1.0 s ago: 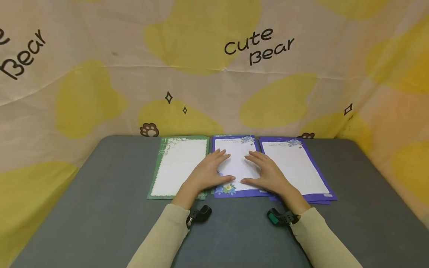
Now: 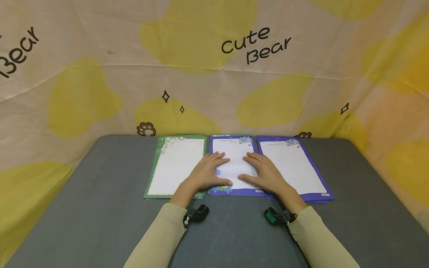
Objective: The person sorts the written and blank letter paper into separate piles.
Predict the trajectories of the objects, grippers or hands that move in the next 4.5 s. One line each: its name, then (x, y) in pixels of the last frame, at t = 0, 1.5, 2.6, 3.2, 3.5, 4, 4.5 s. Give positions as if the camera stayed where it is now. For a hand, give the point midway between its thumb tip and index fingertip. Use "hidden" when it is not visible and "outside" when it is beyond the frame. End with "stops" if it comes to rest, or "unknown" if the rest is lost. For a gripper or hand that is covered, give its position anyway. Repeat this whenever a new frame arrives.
purple-bordered floral letter sheet: (236, 165) (238, 164) (241, 159) (244, 158) (246, 157) (265, 153) (289, 146)
left hand: (229, 172) (227, 165) (219, 154) (218, 153) (221, 152) (238, 150) (261, 142)
right hand: (239, 168) (251, 151) (256, 146) (258, 144) (264, 145) (283, 138) (309, 131)

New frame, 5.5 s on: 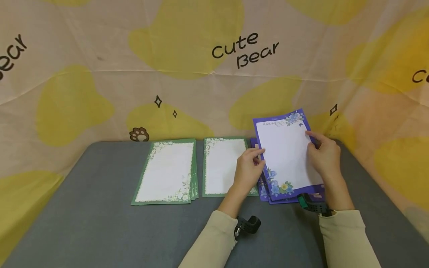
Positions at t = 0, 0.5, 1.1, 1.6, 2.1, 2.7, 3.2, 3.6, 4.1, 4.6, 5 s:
purple-bordered floral letter sheet: (286, 155) (284, 163) (281, 167) (279, 168) (280, 169) (281, 169) (287, 170) stops
left hand: (262, 155) (259, 161) (261, 166) (261, 169) (260, 169) (260, 167) (241, 161) (214, 160) (210, 162) (213, 162) (213, 164)
right hand: (308, 136) (302, 146) (298, 152) (295, 157) (293, 158) (293, 158) (293, 157) (294, 158) (292, 158) (253, 157) (245, 162)

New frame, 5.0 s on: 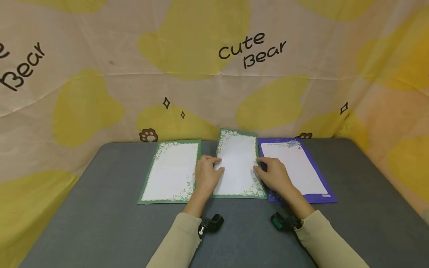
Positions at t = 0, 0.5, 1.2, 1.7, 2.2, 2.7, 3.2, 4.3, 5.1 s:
green-bordered floral letter sheet: (239, 165) (239, 167) (237, 163) (234, 159) (219, 152) (199, 144) (189, 145) (181, 156) (181, 164)
left hand: (220, 164) (220, 161) (216, 156) (213, 151) (197, 143) (175, 136) (166, 136) (161, 146) (159, 155)
right hand: (253, 163) (255, 159) (255, 157) (253, 150) (238, 141) (217, 129) (208, 132) (199, 146) (199, 154)

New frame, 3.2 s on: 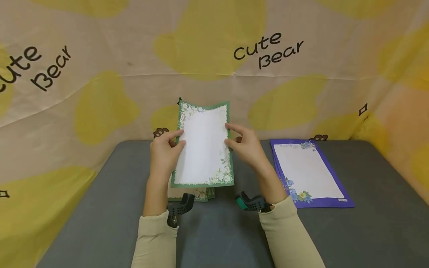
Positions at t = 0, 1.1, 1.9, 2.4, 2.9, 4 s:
green-bordered floral letter sheet: (203, 145) (195, 156) (194, 163) (193, 166) (193, 168) (206, 168)
left hand: (181, 136) (175, 145) (173, 154) (173, 159) (170, 160) (189, 158)
right hand: (222, 132) (212, 146) (212, 154) (209, 160) (210, 159) (219, 162)

